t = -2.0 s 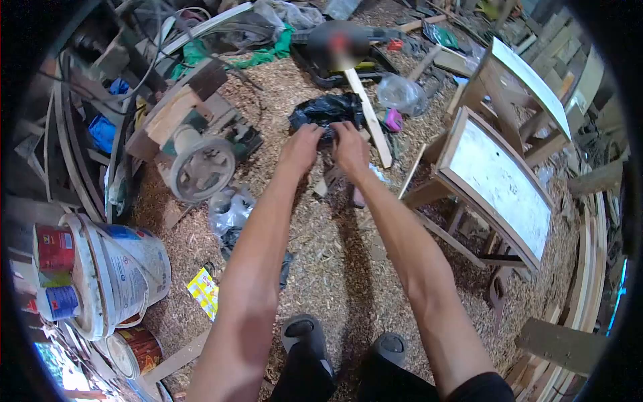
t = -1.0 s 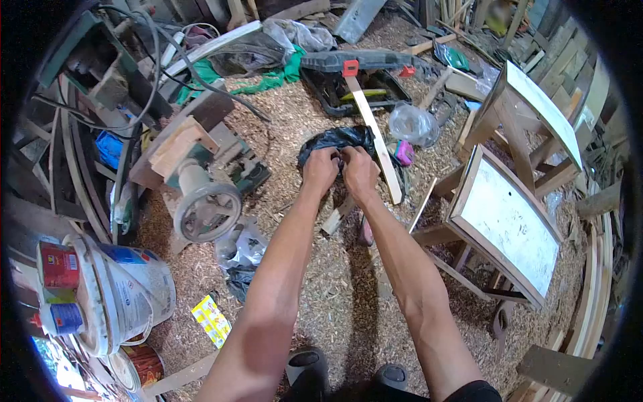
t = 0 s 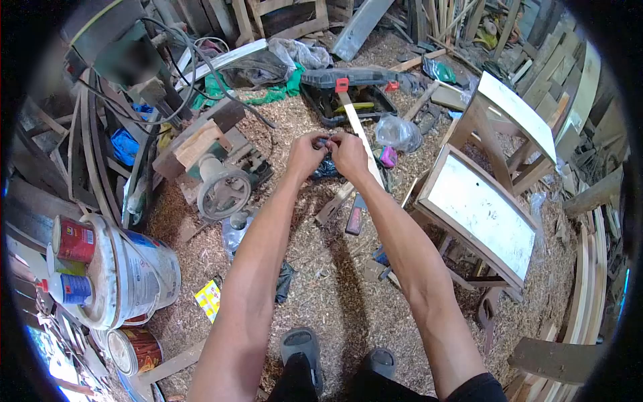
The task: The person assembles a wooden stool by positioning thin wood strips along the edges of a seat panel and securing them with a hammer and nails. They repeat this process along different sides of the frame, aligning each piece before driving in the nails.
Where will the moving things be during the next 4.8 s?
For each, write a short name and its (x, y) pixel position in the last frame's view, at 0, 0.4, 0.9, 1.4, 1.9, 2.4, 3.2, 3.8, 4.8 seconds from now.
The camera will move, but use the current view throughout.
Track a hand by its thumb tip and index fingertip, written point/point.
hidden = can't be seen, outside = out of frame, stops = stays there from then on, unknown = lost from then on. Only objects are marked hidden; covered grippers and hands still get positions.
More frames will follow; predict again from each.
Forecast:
wooden-handled hammer: (394, 278) (394, 278) (384, 271) (464, 257) (521, 261) (517, 268) (510, 269) stops
long thin wood strip: (467, 243) (467, 243) (467, 243) (467, 243) (467, 243) (470, 242) (474, 244) (474, 245) (481, 250)
left hand: (324, 149)/(325, 137) (322, 186)/(327, 175) (433, 201)/(428, 196) (501, 231)/(498, 227) (431, 164)/(429, 162) (418, 192)/(413, 190) (423, 196)/(416, 195) stops
right hand: (330, 141)/(332, 139) (348, 212)/(353, 206) (404, 291)/(405, 283) (494, 290)/(493, 283) (530, 284)/(532, 280) (525, 290)/(526, 286) stops

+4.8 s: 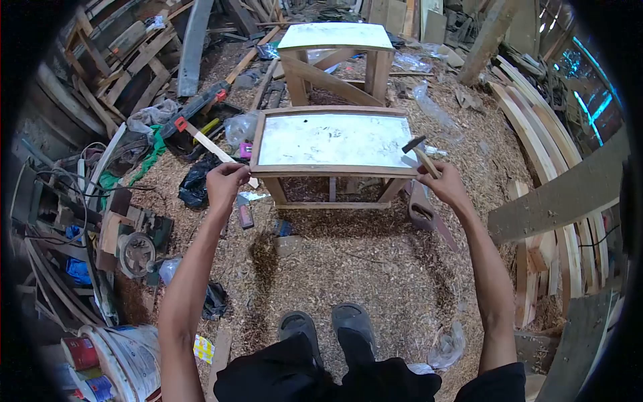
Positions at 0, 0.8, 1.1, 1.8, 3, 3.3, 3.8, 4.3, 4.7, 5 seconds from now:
wooden-handled hammer: (428, 164) (371, 153) (366, 155) (367, 158) (374, 162) (383, 176) (373, 180) (373, 177) (367, 175) (363, 176)
left hand: (246, 167)/(245, 168) (338, 154)/(339, 151) (340, 160)/(340, 155) (343, 165)/(344, 160) stops
right hand: (420, 176)/(423, 171) (362, 165)/(365, 159) (357, 168)/(361, 162) (356, 170)/(362, 163) (368, 171)/(372, 163) (382, 185)/(383, 171) (374, 189)/(376, 177) (374, 187)/(374, 175) (370, 186)/(369, 171) (370, 187)/(366, 174)

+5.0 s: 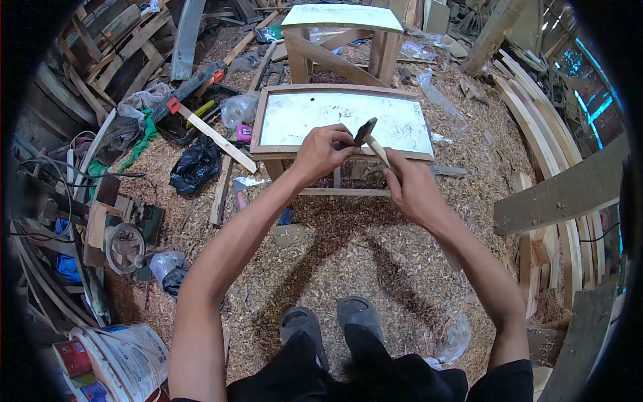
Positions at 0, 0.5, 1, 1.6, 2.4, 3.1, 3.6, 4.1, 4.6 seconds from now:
wooden-handled hammer: (383, 157) (380, 158) (383, 153) (390, 152) (389, 146) (386, 149) (386, 142) (392, 141) (393, 138)
left hand: (356, 149)/(355, 144) (357, 150)/(354, 144) (355, 148)/(353, 144) (355, 150)/(352, 143) (347, 157)/(349, 148) (349, 155)/(345, 148) stops
right hand: (390, 169)/(386, 155) (387, 170)/(382, 153) (388, 169)/(385, 152) (392, 162)/(391, 152) (389, 155)/(391, 149) (389, 161)/(389, 154) (390, 157)/(389, 155) (390, 160)/(389, 155) (395, 153)/(393, 151)

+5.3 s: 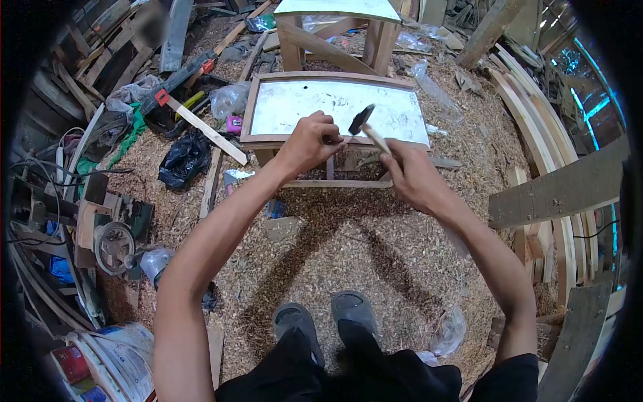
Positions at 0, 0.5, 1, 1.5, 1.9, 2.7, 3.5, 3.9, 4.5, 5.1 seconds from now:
wooden-handled hammer: (382, 146) (381, 147) (381, 148) (378, 148) (386, 143) (376, 152) (395, 126) (382, 142) (375, 148) (376, 149)
right hand: (386, 153)/(385, 142) (385, 154)/(384, 144) (384, 153)/(384, 144) (386, 150)/(386, 139) (387, 149)/(388, 142) (383, 158)/(384, 151) (397, 143)/(395, 136) (388, 155)/(387, 146) stops

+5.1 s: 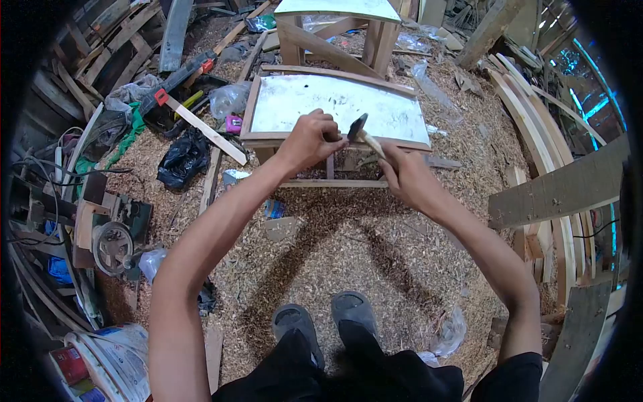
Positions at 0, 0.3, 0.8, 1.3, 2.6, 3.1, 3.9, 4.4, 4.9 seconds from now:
wooden-handled hammer: (377, 149) (391, 136) (449, 103) (430, 93) (425, 87) (426, 88) (428, 87) stops
left hand: (343, 141)/(333, 137) (343, 142)/(333, 138) (265, 71)/(265, 70) (254, 66)/(258, 66) (254, 71)/(256, 66) (255, 70)/(256, 71) (255, 72)/(257, 73) stops
right hand: (384, 155)/(382, 139) (393, 148)/(394, 138) (439, 106)/(444, 107) (418, 97)/(419, 92) (414, 89)/(418, 87) (416, 91)/(419, 88) (417, 90)/(419, 89) (417, 88)/(419, 89) (419, 85)/(421, 90)

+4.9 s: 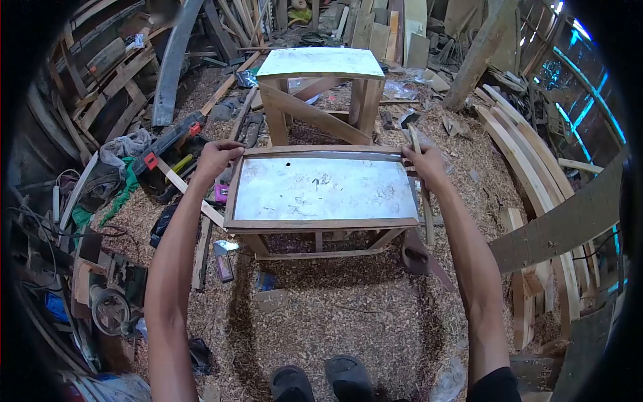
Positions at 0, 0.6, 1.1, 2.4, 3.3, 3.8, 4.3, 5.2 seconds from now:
wooden-handled hammer: (417, 146) (414, 147) (416, 144) (384, 133) (415, 256) (378, 295) (414, 283) (402, 196)
thin curved wood strip: (323, 149) (321, 149) (323, 148) (291, 114) (314, 278) (309, 303) (341, 301) (341, 301)
left hand: (242, 150)/(243, 148) (241, 150)/(242, 148) (241, 148)/(243, 146) (212, 120)/(214, 115) (230, 282)/(230, 275) (249, 298)/(246, 293) (314, 304)/(315, 291) (393, 235)/(383, 230)
right hand: (405, 149)/(407, 153) (402, 150)/(405, 153) (402, 147)/(405, 151) (377, 142)/(381, 135) (402, 273)/(405, 261) (373, 304)/(378, 294) (411, 288)/(412, 280) (395, 203)/(400, 201)

